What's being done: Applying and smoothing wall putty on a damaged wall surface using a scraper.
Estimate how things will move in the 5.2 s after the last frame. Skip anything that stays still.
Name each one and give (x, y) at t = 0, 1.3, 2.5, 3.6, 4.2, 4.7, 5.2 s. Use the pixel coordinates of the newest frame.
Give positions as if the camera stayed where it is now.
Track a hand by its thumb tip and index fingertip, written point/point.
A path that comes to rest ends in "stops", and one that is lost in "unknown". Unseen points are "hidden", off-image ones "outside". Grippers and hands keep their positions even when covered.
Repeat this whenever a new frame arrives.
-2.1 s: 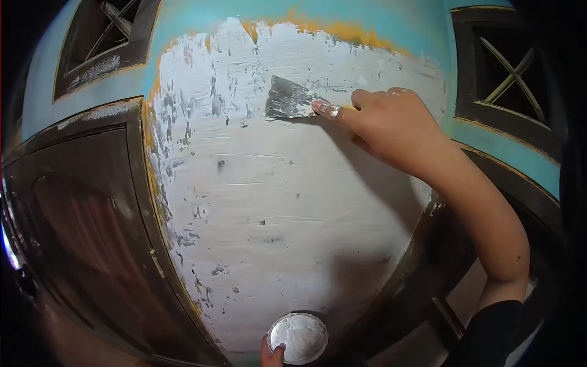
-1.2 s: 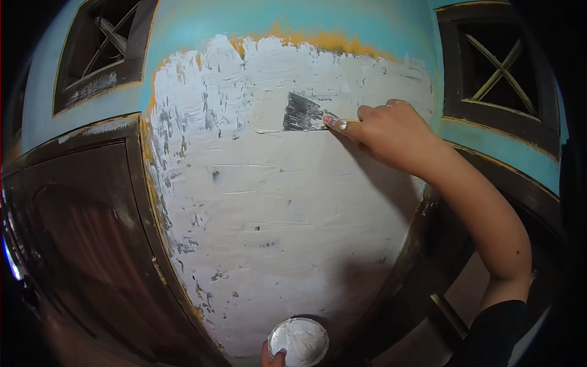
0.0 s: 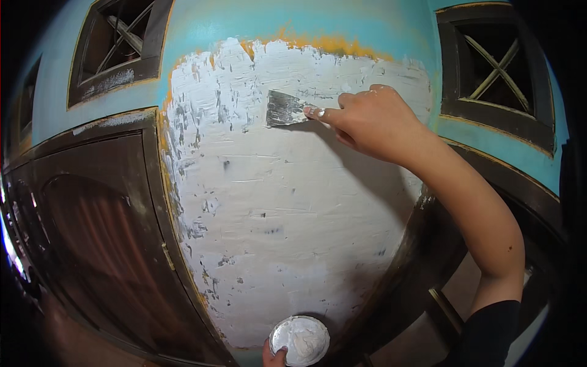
metal scraper with yellow handle: (297, 110) (316, 111) (323, 84) (302, 63) (341, 87) (357, 87) (339, 185)
round tub of white putty: (299, 340) (294, 344) (303, 340) (301, 333) (317, 333) (314, 338) (303, 339)
left hand: (285, 351)/(275, 338) (279, 355)/(272, 345) (288, 347)/(280, 337) (287, 341)/(276, 331) (302, 341)/(293, 329) (300, 345)/(291, 334) (289, 346)/(281, 335)
right hand: (345, 125)/(332, 117) (368, 128)/(334, 114) (374, 100)/(343, 84) (350, 73)/(326, 64) (376, 98)/(364, 92) (401, 94)/(378, 88) (378, 220)/(367, 194)

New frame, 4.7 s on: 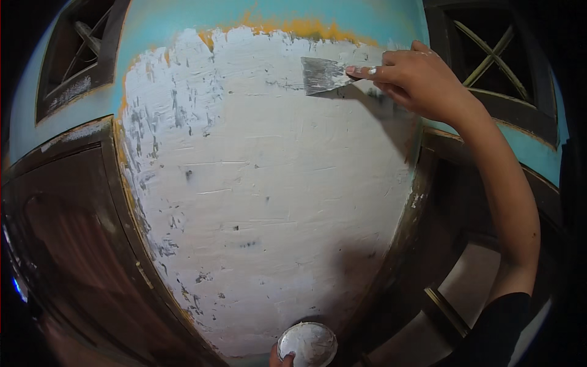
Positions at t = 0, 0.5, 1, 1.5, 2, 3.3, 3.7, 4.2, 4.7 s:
metal scraper with yellow handle: (338, 74) (320, 192) (338, 300) (331, 300) (343, 298) (324, 322) (346, 282) (321, 112) (312, 68)
round tub of white putty: (307, 346) (297, 348) (267, 320) (295, 309) (315, 318) (299, 320) (298, 329) (290, 334) (260, 325)
left hand: (293, 355)/(283, 343) (282, 357)/(273, 345) (253, 336)/(234, 323) (283, 328)/(265, 315) (300, 334)/(286, 320) (294, 340)/(279, 331) (286, 345)/(271, 332) (276, 349)/(263, 334) (248, 342)/(234, 326)
right hand: (390, 81)/(363, 75) (369, 229)/(355, 200) (358, 316)/(350, 300) (352, 314)/(345, 298) (356, 306)/(353, 294) (337, 338)/(335, 326) (352, 307)/(353, 293) (360, 134)/(345, 114) (360, 70)/(330, 60)

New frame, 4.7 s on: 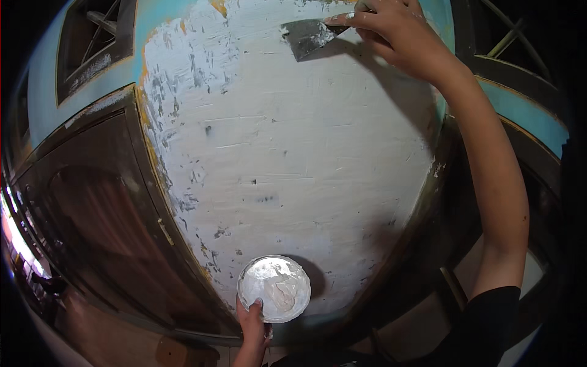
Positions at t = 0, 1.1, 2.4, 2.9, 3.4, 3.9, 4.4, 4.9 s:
metal scraper with yellow handle: (323, 33) (297, 27) (300, 5) (302, 18) (294, 47) outside (314, 49) (324, 134)
round tub of white putty: (273, 289) (303, 297) (302, 301) (306, 306) (306, 312) (304, 315) (304, 317) (298, 321)
left hand: (259, 305)/(248, 289) (288, 306)/(284, 302) (287, 309)/(286, 306) (292, 315)/(286, 308) (289, 322)/(281, 312) (289, 325)/(282, 315) (290, 328)/(283, 319) (284, 331)/(279, 322)
right hand: (372, 34)/(340, 24) (303, 14)/outside outside (310, 7)/outside (287, 24)/(290, 1) outside (344, 83)/(336, 48) (325, 186)/(332, 144)

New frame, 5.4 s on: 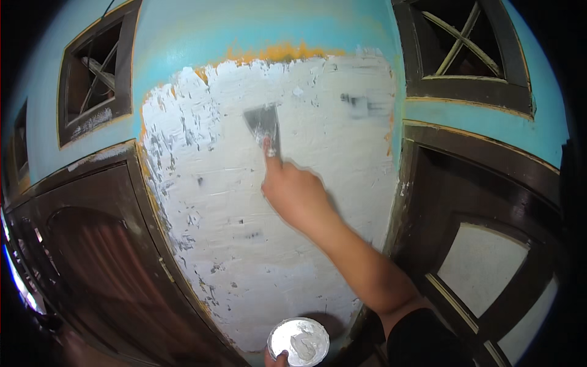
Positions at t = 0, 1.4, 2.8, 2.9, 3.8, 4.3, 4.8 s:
metal scraper with yellow handle: (268, 138) (294, 250) (252, 218) (265, 252) (248, 233) (246, 252) (240, 224)
round tub of white putty: (298, 343) (286, 347) (269, 345) (269, 345) (268, 342) (263, 343) (258, 343)
left hand: (283, 352)/(283, 348) (274, 356)/(269, 351) (258, 355)/(249, 349) (258, 354)/(248, 348) (258, 353)/(247, 344) (254, 351)/(248, 347) (248, 353)/(238, 344)
right hand: (277, 185)/(274, 148) (305, 272)/(298, 247) (256, 264)/(246, 262) (260, 285)/(252, 283) (251, 274)/(249, 277) (248, 279)/(246, 282) (238, 262)/(238, 265)

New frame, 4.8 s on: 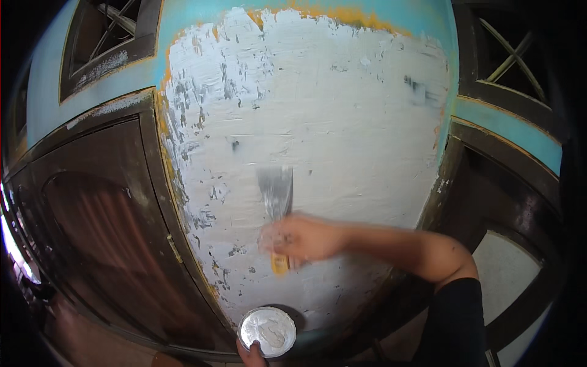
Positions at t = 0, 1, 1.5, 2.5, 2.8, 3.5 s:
metal scraper with yellow handle: (277, 204) (322, 221) (361, 208) (420, 174) (387, 273) (383, 290)
round tub of white putty: (267, 332) (275, 333) (284, 336) (305, 331) (306, 342) (310, 342)
left hand: (256, 343)/(245, 332) (264, 343)/(255, 335) (271, 345)/(261, 336) (292, 339)/(282, 333) (296, 350)/(284, 341) (299, 351)/(289, 343)
right hand: (271, 249)/(269, 252) (323, 260)/(318, 262) (357, 249)/(351, 250) (416, 210)/(411, 209) (385, 285)/(381, 287) (381, 306)/(384, 293)

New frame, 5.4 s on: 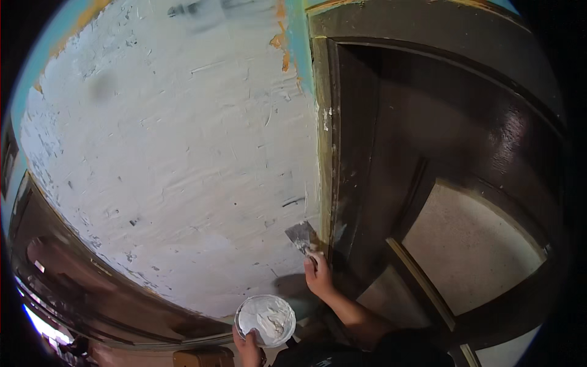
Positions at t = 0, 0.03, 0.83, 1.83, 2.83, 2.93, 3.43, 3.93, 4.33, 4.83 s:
metal scraper with yellow handle: (305, 245) (306, 245) (315, 245) hidden (325, 222) (315, 201) (305, 202) (321, 238) (301, 217) (305, 208)
round tub of white putty: (265, 320) (264, 320) (273, 316) (269, 306) (259, 307) (257, 307) (261, 312) (269, 309) stops
left hand: (252, 332)/(242, 318) (252, 331)/(241, 318) (260, 325)/(253, 313) (254, 315)/(248, 300) (245, 315)/(240, 300) (243, 315)/(239, 301) (245, 320)/(240, 306) (254, 316)/(249, 302) stops
right hand: (304, 259)/(306, 250) (304, 259)/(306, 249) (330, 259)/(326, 249) (308, 205)/(314, 207) (325, 246)/(324, 250) (317, 233)/(314, 239) (311, 230)/(309, 237) (331, 242)/(333, 233) (324, 214)/(326, 213) (326, 212)/(327, 213)

